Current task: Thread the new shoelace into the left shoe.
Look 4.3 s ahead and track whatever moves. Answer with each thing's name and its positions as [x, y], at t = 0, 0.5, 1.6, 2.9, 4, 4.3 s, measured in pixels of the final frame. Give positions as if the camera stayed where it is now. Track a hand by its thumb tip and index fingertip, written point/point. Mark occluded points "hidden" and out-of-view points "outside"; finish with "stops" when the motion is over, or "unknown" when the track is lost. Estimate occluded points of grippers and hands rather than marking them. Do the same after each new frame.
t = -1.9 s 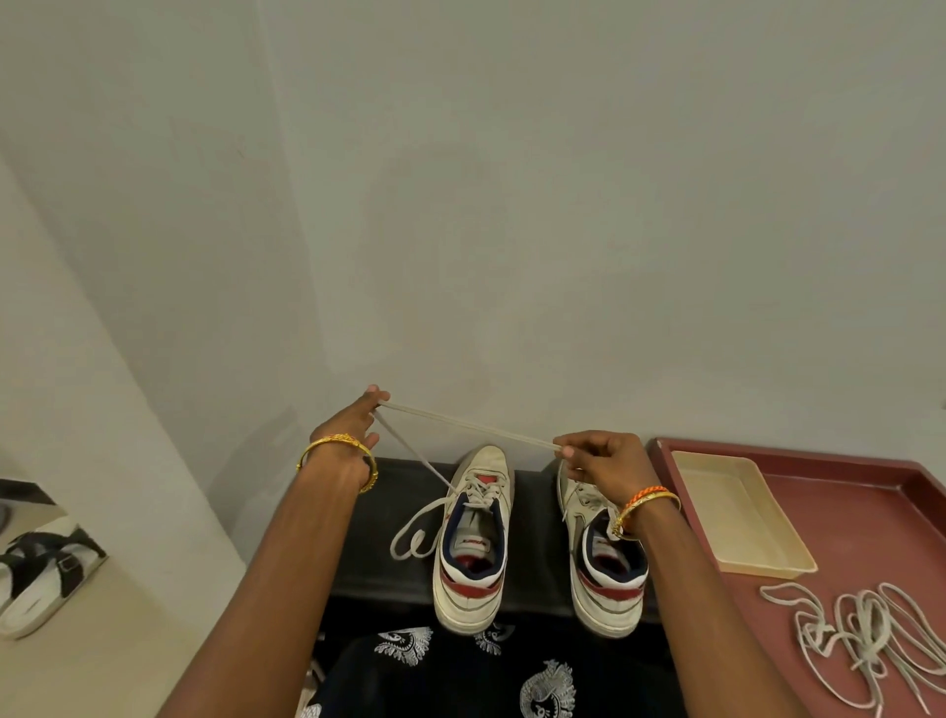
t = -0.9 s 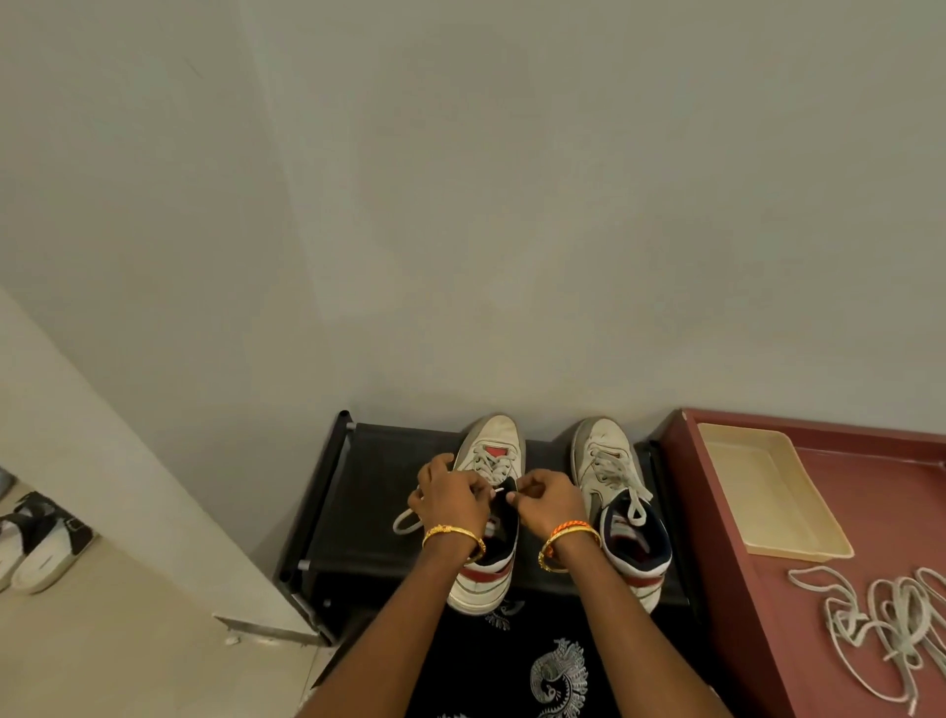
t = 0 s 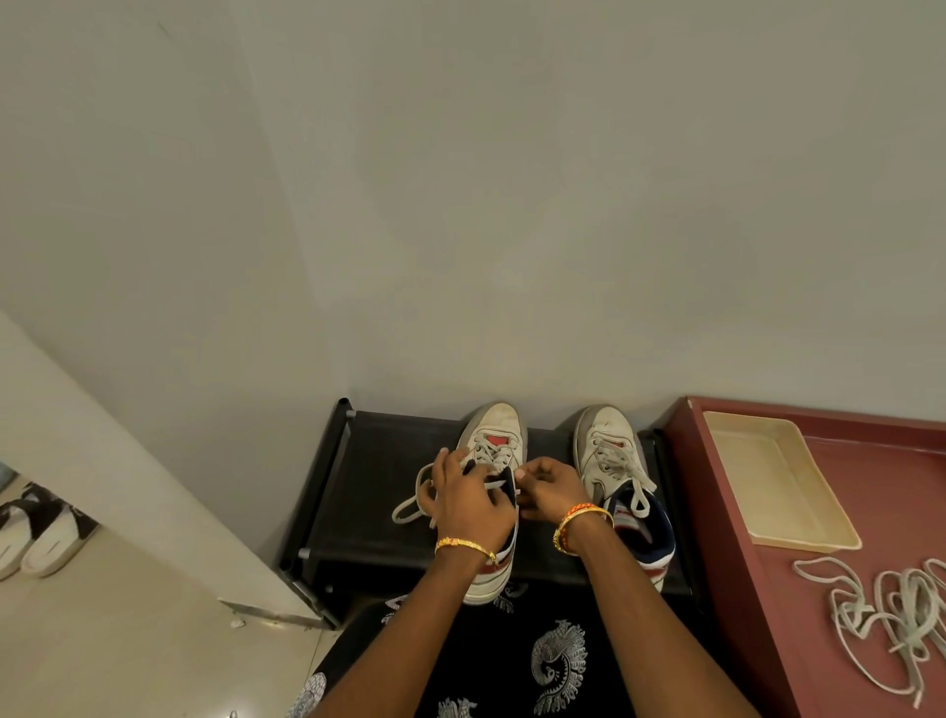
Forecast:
white shoelace: [489, 457] [495, 463] [493, 467] [489, 462] [523, 379] [525, 371]
left hand: [500, 491]/[493, 470] [521, 514]/[498, 533] [524, 515]/[496, 541] [451, 456]/[450, 475] [517, 92]/[564, 99] [547, 57]/[572, 103]
right hand: [520, 473]/[517, 477] [565, 429]/[557, 430] [583, 407]/[565, 409] [530, 475]/[525, 491] [613, 39]/[590, 76] [592, 41]/[576, 85]

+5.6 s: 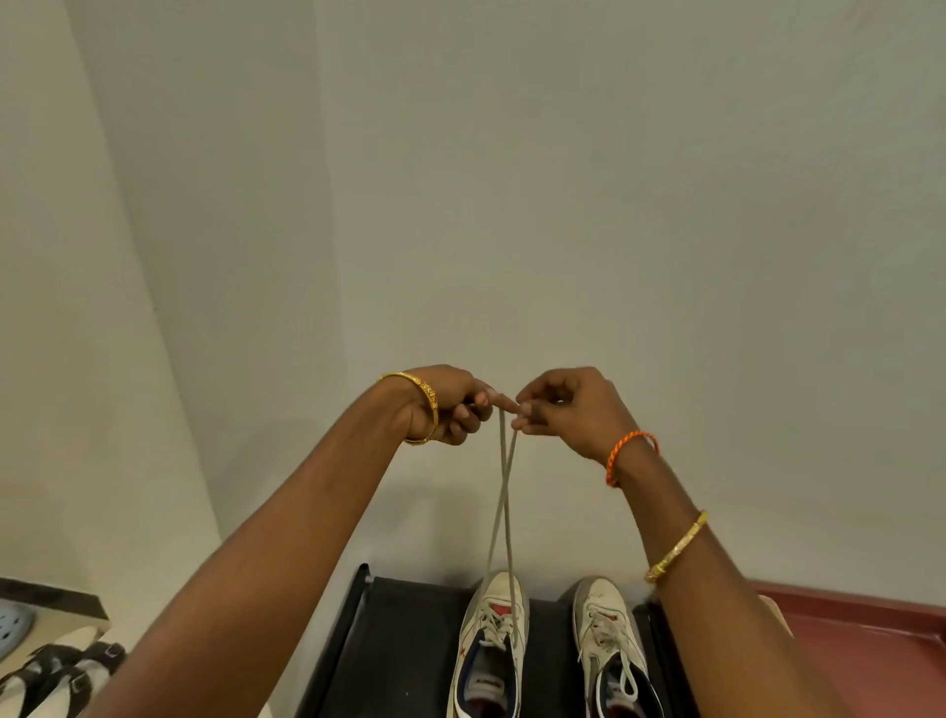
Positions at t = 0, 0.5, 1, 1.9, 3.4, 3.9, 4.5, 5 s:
white shoelace: [503, 548] [504, 550] [505, 549] [496, 539] [494, 629] [498, 629] [492, 626] [492, 638]
left hand: [487, 401]/[505, 412] [524, 425]/[513, 440] [515, 410]/[521, 409] [489, 417]/[497, 427] [443, 619]/[448, 581] [484, 607]/[490, 619] [483, 615]/[472, 632] [461, 627]/[453, 647]
right hand: [525, 411]/[520, 408] [528, 409]/[522, 407] [524, 426]/[518, 425] [522, 409]/[521, 416] [560, 647]/[567, 624] [516, 630]/[512, 636] [508, 625]/[509, 627] [532, 646]/[533, 653]

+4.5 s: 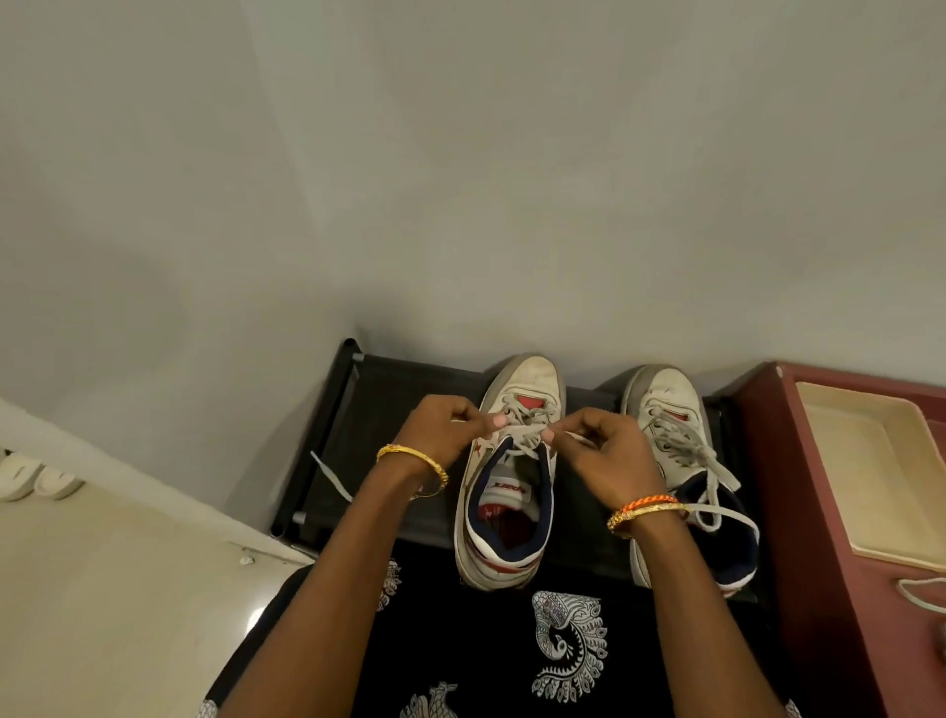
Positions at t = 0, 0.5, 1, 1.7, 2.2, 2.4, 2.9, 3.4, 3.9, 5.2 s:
white shoelace: [520, 431] [519, 443] [524, 438] [522, 437] [522, 421] [529, 412] [518, 413] [523, 425] [522, 422] [532, 433]
left hand: [507, 417]/[490, 437] [475, 429]/[463, 450] [510, 424]/[496, 444] [504, 434]/[494, 455] [504, 395]/[525, 399] [520, 416]/[543, 401] [519, 418]/[528, 390] [512, 407]/[531, 395] [505, 413]/[501, 434] [506, 395]/[496, 417]
right hand: [543, 431]/[545, 433] [575, 455]/[577, 466] [542, 446]/[544, 456] [550, 446]/[561, 469] [547, 398]/[539, 387] [536, 409]/[529, 388] [528, 422]/[522, 401] [535, 406]/[526, 413] [532, 399]/[537, 436] [569, 429]/[560, 451]

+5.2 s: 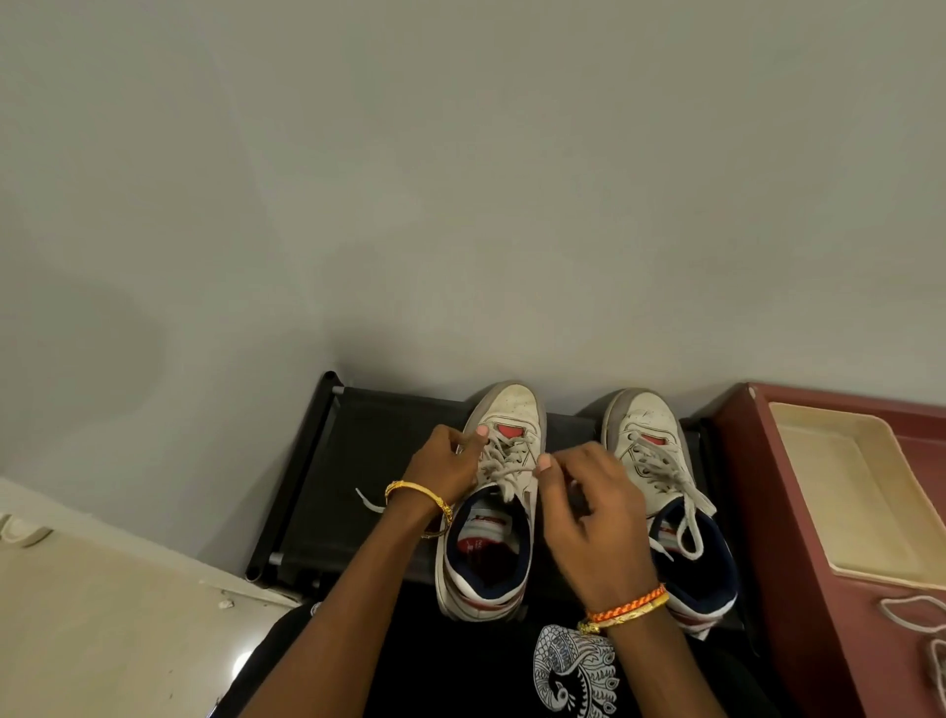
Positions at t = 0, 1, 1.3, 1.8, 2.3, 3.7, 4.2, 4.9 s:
white shoelace: [508, 463] [506, 455] [506, 458] [501, 460] [499, 460] [490, 461] stops
left hand: [483, 425]/[475, 448] [498, 442]/[517, 440] [507, 451]/[503, 435] [499, 443]/[509, 422] [490, 462]/[501, 430] [488, 461]/[498, 471] [489, 449]/[495, 472] [474, 444]/[482, 463]
right hand: [541, 461]/[535, 482] [506, 449]/[497, 434] [505, 452]/[509, 435] [509, 441]/[502, 436] [506, 443]/[504, 445] [501, 460]/[504, 455] [496, 466]/[498, 462] [523, 469]/[524, 487]

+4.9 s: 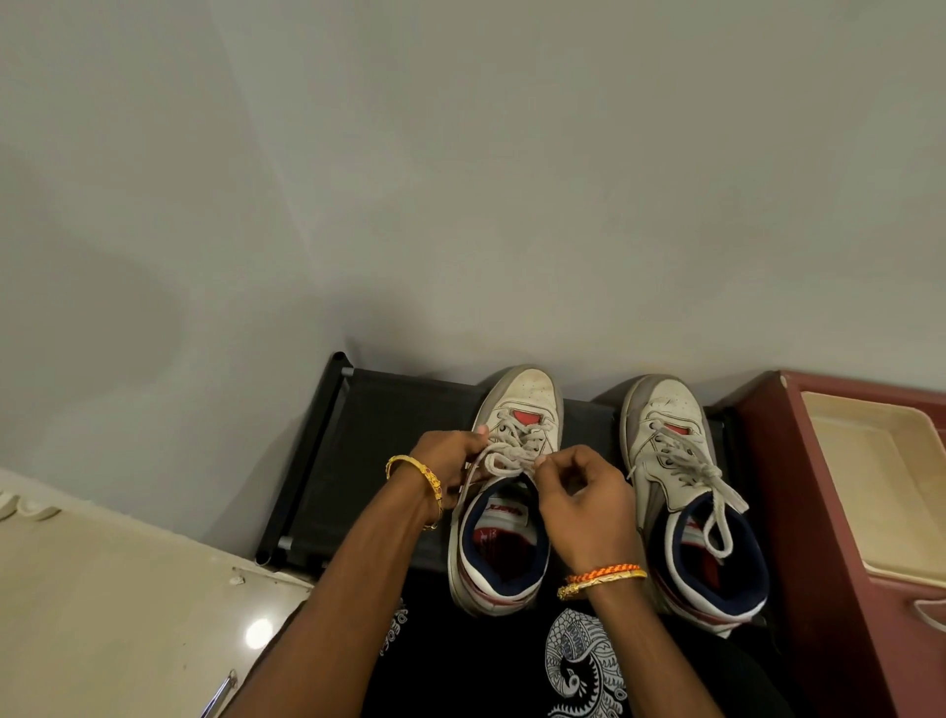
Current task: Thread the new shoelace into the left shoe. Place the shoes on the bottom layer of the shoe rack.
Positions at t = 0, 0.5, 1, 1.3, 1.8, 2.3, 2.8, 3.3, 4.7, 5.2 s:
white sneaker with red and navy trim (left foot): [504, 493] [504, 493] [512, 481] [508, 478] [523, 503] outside outside [482, 620] [478, 597] [477, 594]
white sneaker with red and navy trim (right foot): [689, 500] [689, 500] [688, 496] [665, 498] [635, 547] outside outside [570, 653] [560, 609] [513, 611]
left hand: [490, 431]/[498, 451] [478, 430]/[486, 450] [555, 603]/[514, 565] [531, 600]/[512, 583] [568, 615]/[535, 581] outside outside [499, 684]/[502, 656] [478, 660]/[474, 601] outside
right hand: [543, 458]/[543, 478] [541, 462]/[541, 479] [668, 598]/[675, 578] [643, 622]/[651, 611] [609, 616]/[629, 567] outside outside outside/[552, 703] [534, 661]/[538, 647] [332, 661]/[348, 668]

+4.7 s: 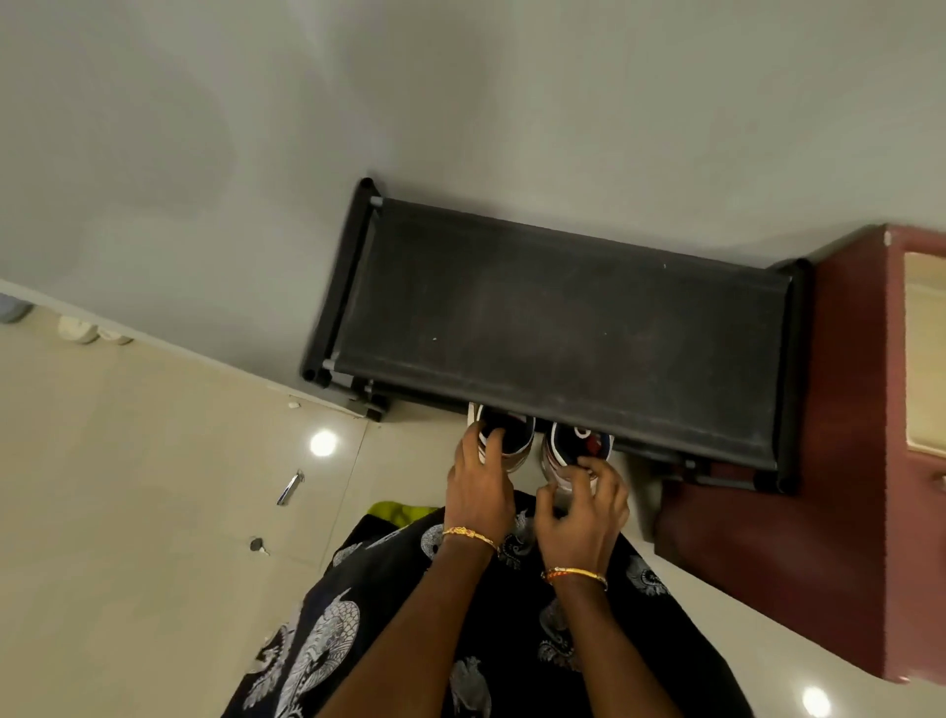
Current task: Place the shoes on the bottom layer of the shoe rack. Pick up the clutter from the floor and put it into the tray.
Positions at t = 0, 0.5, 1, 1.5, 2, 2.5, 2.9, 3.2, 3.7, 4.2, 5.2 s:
white sneaker with red and navy trim (right foot): [578, 452] [533, 451] hidden hidden hidden hidden hidden hidden hidden hidden hidden
metal nail clipper: [290, 487] [290, 487] [290, 487] [290, 487] [291, 493] [249, 509] [255, 521] [412, 444] [915, 328] outside [905, 296]
small white tube: hidden [275, 635] [275, 635] [275, 635] [279, 626] [255, 571] [264, 551] [393, 482] [742, 364] [944, 293] [911, 287]
left hand: [499, 483]/[498, 438] [332, 533]/[333, 534] [218, 602]/[216, 605] [266, 636]/[264, 654] [285, 626]/[288, 644] [271, 580]/[273, 572] [279, 571]/[282, 560] [407, 507]/[400, 503] [765, 389]/[761, 384] outside/[927, 308] [889, 271]/[867, 270]
right hand: [549, 489]/[553, 479] [369, 475]/[384, 481] [225, 523]/[224, 524] [276, 496]/[271, 492] [295, 485]/[295, 481] [266, 498]/[254, 506] [290, 517]/[277, 511] [443, 465]/[437, 448] [919, 375]/outside outside [900, 328]/[900, 318]

